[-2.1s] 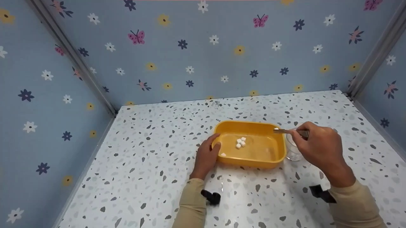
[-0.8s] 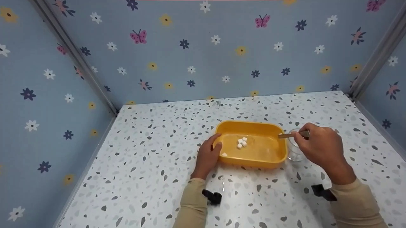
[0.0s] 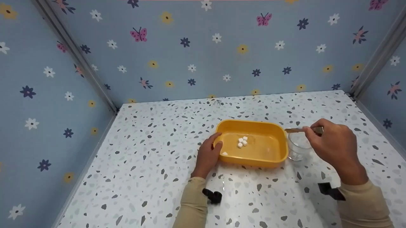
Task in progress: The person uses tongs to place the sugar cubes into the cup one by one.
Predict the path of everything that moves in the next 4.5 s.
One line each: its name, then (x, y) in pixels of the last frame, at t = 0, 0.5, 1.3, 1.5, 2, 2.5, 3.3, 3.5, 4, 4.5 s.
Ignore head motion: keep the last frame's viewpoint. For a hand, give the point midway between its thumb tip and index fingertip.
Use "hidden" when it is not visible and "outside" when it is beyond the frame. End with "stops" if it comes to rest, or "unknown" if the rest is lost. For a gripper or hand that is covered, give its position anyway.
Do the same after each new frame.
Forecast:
metal tongs: (303, 130) (307, 131) (304, 139) (304, 141) (302, 142) (301, 142) (304, 136) (305, 134) (298, 133) (294, 132)
white sugar cube: (287, 129) (294, 131) (294, 140) (296, 142) hidden hidden hidden hidden hidden hidden
right hand: (304, 127) (308, 127) (304, 133) (303, 134) (297, 138) (297, 139) (307, 130) (309, 129) (301, 129) (297, 129)

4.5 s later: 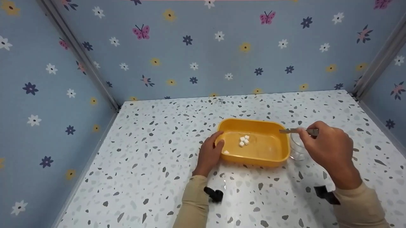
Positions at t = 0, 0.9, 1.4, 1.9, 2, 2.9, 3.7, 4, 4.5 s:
metal tongs: (297, 131) (276, 138) (272, 140) (268, 143) (267, 142) (261, 138) stops
right hand: (299, 129) (277, 135) (271, 137) (266, 140) (264, 140) (258, 136) (256, 138) (255, 140) (260, 143)

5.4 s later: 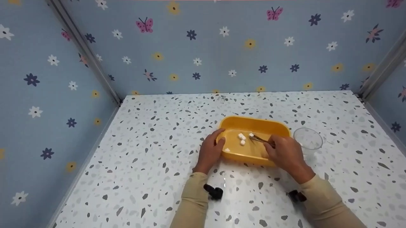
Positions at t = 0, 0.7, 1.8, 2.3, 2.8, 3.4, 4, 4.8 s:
metal tongs: (263, 140) (268, 138) (276, 134) (284, 133) (289, 133) (297, 132) (304, 131) (311, 132)
white sugar cube: (251, 135) (256, 133) (263, 127) (270, 126) (275, 126) (282, 125) (288, 123) (295, 125)
right hand: (262, 141) (268, 139) (278, 136) (284, 134) (290, 133) (298, 132) (306, 132) (313, 132)

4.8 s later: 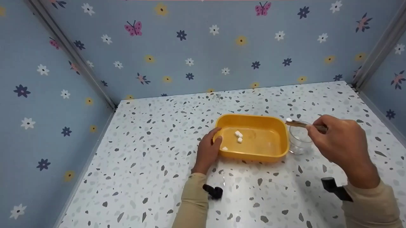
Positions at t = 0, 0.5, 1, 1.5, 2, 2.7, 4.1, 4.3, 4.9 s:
metal tongs: (305, 125) (311, 125) (314, 128) (310, 133) (307, 138) (303, 139) (308, 130) (308, 129) (294, 127)
white sugar cube: (289, 120) (295, 121) (298, 125) (297, 133) hidden hidden hidden hidden hidden
right hand: (307, 126) (315, 125) (318, 127) (311, 129) (306, 134) (303, 136) (311, 128) (312, 128) (296, 126)

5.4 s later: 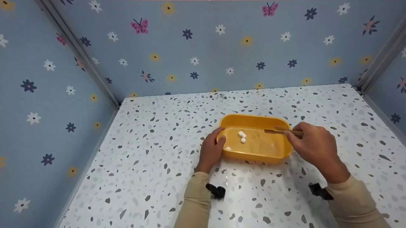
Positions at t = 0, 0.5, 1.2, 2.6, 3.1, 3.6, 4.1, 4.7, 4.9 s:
metal tongs: (284, 132) (270, 135) (258, 142) (257, 142) (259, 140) (262, 137) (267, 135) (278, 129) (283, 128)
white sugar cube: (243, 140) (243, 140) (243, 140) (244, 139) (245, 136) (247, 133) (251, 130) (261, 124) (265, 122)
right hand: (285, 130) (269, 135) (257, 142) (258, 143) (260, 141) (264, 137) (268, 134) (281, 128) (286, 127)

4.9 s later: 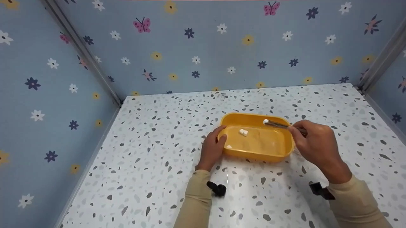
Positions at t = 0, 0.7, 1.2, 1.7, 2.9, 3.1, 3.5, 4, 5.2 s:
metal tongs: (284, 127) (296, 123) (304, 122) (311, 122) (325, 125) (325, 125) (326, 127) (319, 131) (313, 138)
white sugar cube: (266, 121) (277, 118) (285, 117) (291, 118) (305, 123) (304, 123) (305, 125) (303, 132) hidden
right hand: (287, 125) (300, 122) (307, 121) (315, 121) (330, 122) (330, 122) (330, 123) (322, 126) (318, 133)

